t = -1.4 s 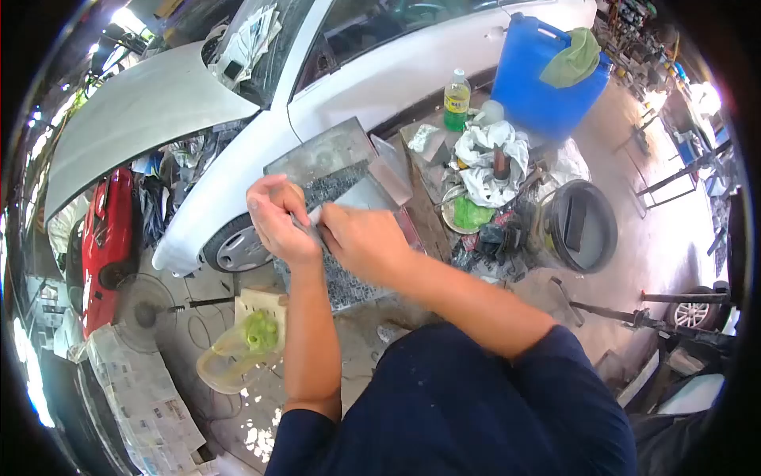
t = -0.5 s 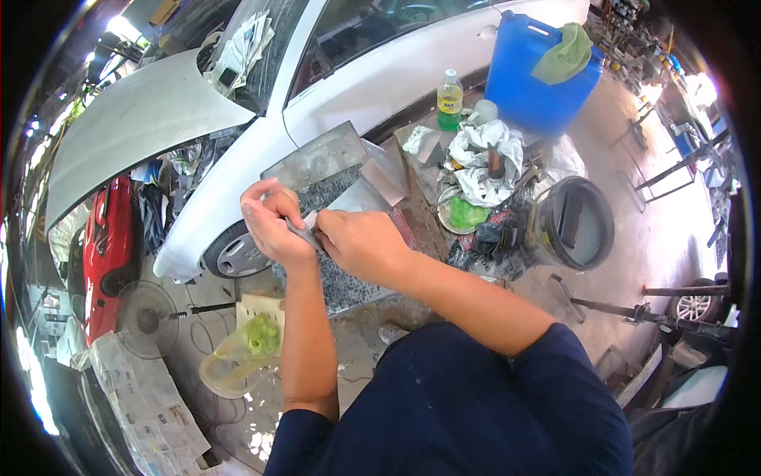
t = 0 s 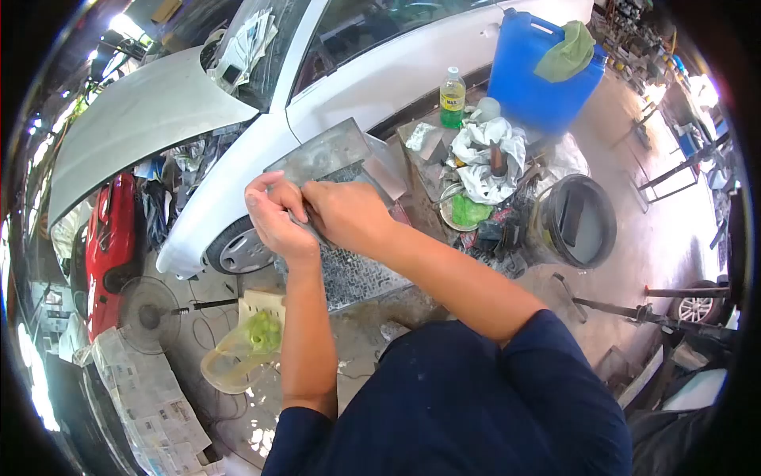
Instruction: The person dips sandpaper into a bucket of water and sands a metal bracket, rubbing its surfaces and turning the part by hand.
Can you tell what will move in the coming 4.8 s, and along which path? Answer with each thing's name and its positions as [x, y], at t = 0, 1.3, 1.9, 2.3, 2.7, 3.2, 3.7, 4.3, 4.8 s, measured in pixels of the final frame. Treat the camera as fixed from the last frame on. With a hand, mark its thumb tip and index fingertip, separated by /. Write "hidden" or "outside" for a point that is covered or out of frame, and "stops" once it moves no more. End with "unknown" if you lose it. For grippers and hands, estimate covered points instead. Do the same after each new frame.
gray metal bracket with tube stem: [378, 178] [349, 158] [352, 150] [351, 150] [356, 153] [337, 178] [331, 187] [326, 202] [333, 246]
dark folded sandpaper: [309, 212] [353, 187] [361, 174] [359, 181] [362, 190] [357, 229] [390, 242] [423, 255] [410, 169]
left hand: [245, 194]/[277, 171] [277, 125]/[302, 120] [285, 121]/[311, 120] [283, 120]/[310, 118] [285, 119]/[311, 117] [266, 133]/[294, 130] [257, 141]/[283, 138] [239, 151]/[274, 151] [305, 143]/[325, 169]
right hand: [315, 215]/[319, 208] [352, 192]/[357, 188] [353, 178]/[361, 175] [354, 183]/[359, 178] [356, 189]/[363, 184] [362, 234]/[334, 191] [387, 234]/[350, 198] [423, 245]/[422, 231] [413, 184]/[404, 174]

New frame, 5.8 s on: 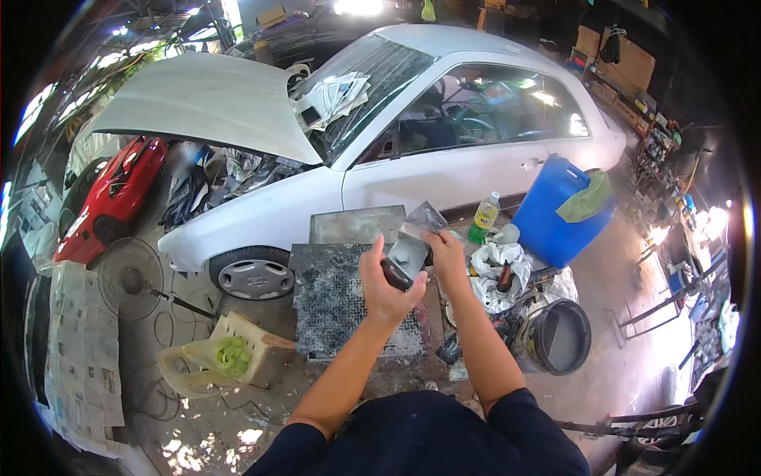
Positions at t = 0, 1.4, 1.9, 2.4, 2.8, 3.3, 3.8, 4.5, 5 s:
gray metal bracket with tube stem: [408, 251] [423, 308] [409, 304] [403, 297] [401, 291] [399, 288] stops
dark folded sandpaper: hidden [466, 354] [470, 332] [419, 327] [411, 315] stops
left hand: [417, 277]/[377, 237] [423, 289]/[420, 263] [405, 298]/[399, 263] [405, 299]/[398, 264] [401, 301]/[394, 266] [394, 292]/[390, 263] stops
right hand: [425, 233]/[422, 240] [466, 352]/[466, 346] [471, 335]/[465, 329] [415, 329]/[411, 330] [395, 333]/[406, 324] [394, 337]/[402, 329] [410, 317]/[404, 326] stops

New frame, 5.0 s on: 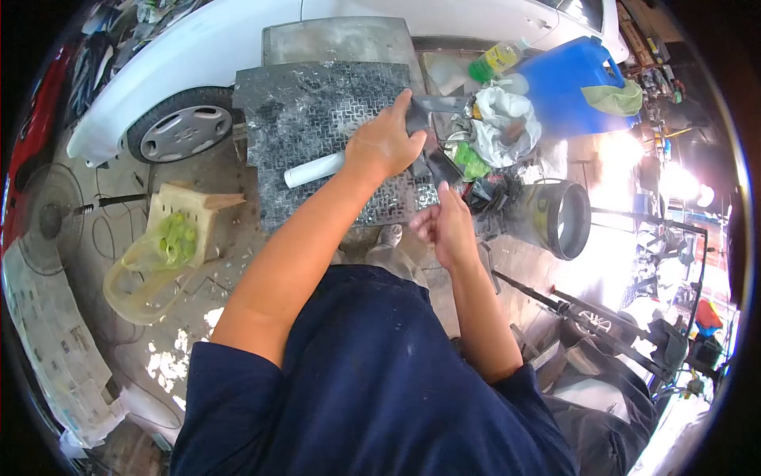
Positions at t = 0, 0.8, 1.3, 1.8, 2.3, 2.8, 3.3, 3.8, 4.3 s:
gray metal bracket with tube stem: [422, 125] [424, 126] [424, 128] [423, 125] [421, 137] [429, 169] [417, 176] stops
dark folded sandpaper: [442, 168] [442, 166] [442, 166] [442, 174] [439, 162] [499, 228] [570, 264] [576, 227] [573, 224]
left hand: [420, 133]/[402, 92] [421, 138]/[403, 96] [421, 141]/[406, 97] [418, 137]/[403, 95] [421, 141]/[409, 96] [429, 179]/[435, 125] [409, 232]/[412, 193] [424, 215]/[423, 181] [435, 238]/[417, 199]
right hand: [444, 182]/[427, 189] [444, 180]/[429, 191] [441, 179]/[427, 188] [443, 190]/[427, 197] [441, 177]/[423, 179] [509, 242]/[495, 234] [574, 262]/[572, 258] [577, 228]/[576, 229] [572, 227]/[574, 227]

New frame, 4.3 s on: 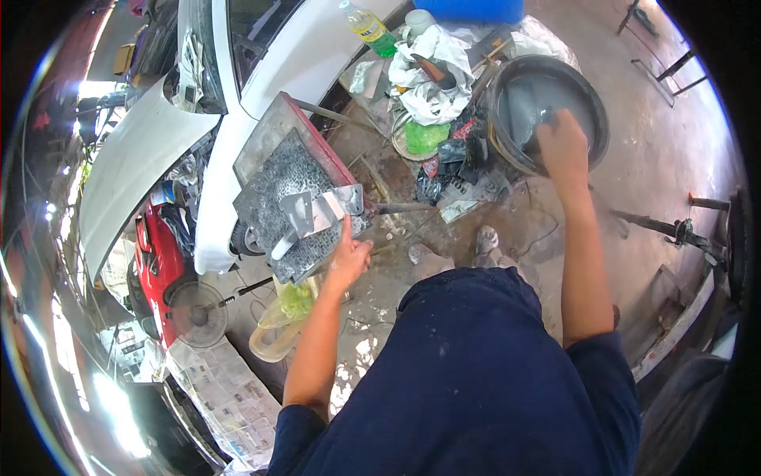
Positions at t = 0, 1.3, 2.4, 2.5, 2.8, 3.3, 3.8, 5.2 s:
gray metal bracket with tube stem: [315, 213] [315, 213] [315, 213] [315, 213] [316, 206] [330, 192] stops
dark folded sandpaper: [546, 119] [569, 119] [389, 228] [372, 229] [350, 218] [359, 216] [360, 218] [355, 212]
left hand: [369, 245]/[348, 218] [561, 120]/[555, 107] [371, 229]/[374, 224] [331, 239]/[333, 234] [267, 210]/[273, 209] [286, 205]/[296, 204] stops
right hand: [545, 125]/[555, 121] [572, 116]/[568, 111] [378, 224]/[381, 218] [360, 227]/[367, 218] [338, 214]/[350, 202] [343, 210]/[358, 199] stops

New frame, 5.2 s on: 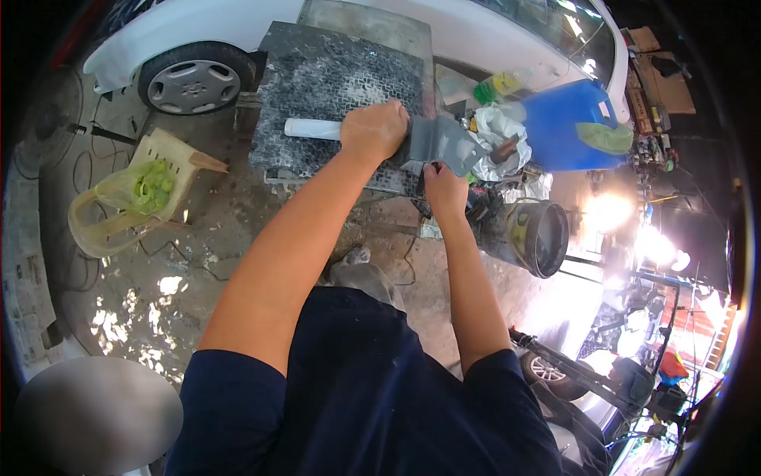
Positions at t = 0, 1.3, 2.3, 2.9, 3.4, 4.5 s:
gray metal bracket with tube stem: [423, 140] [399, 141] [381, 132] [369, 134] [381, 134] [410, 143]
dark folded sandpaper: [427, 181] [399, 201] [398, 215] [400, 213] [409, 193] [392, 209]
left hand: [400, 112]/[391, 118] [391, 131]/[389, 107] [371, 106]/[379, 104] [354, 128]/[364, 97] [375, 128]/[375, 110] [403, 113]/[386, 112]
right hand: [426, 165]/[434, 171] [410, 186]/[415, 158] [408, 211]/[418, 176] [415, 202]/[419, 170] [426, 174]/[428, 146] [410, 196]/[419, 169]

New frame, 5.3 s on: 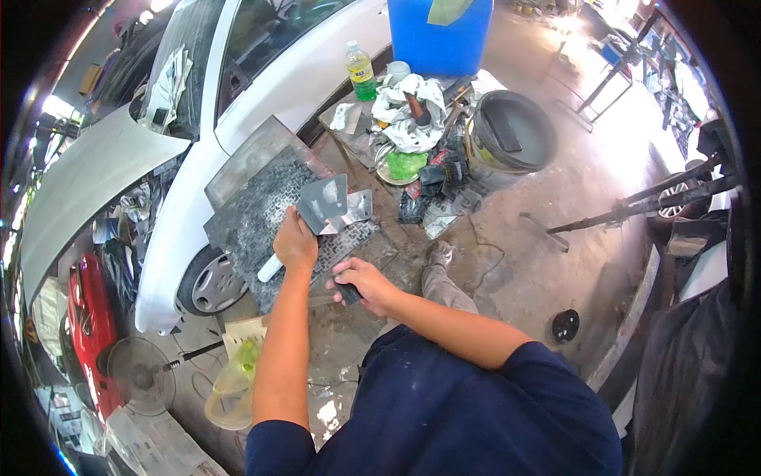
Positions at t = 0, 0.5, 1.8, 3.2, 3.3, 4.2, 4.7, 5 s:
gray metal bracket with tube stem: [326, 208] [301, 199] [289, 188] stops
dark folded sandpaper: [347, 290] [451, 256] [329, 166] [318, 190] [319, 189] stops
left hand: [298, 212]/[296, 209] [279, 191]/[293, 195] [324, 189]/[316, 184] [313, 187]/[306, 191] stops
right hand: [339, 277]/[334, 268] [451, 237]/[434, 237] [324, 160]/[328, 158] [332, 188]/[332, 177] stops

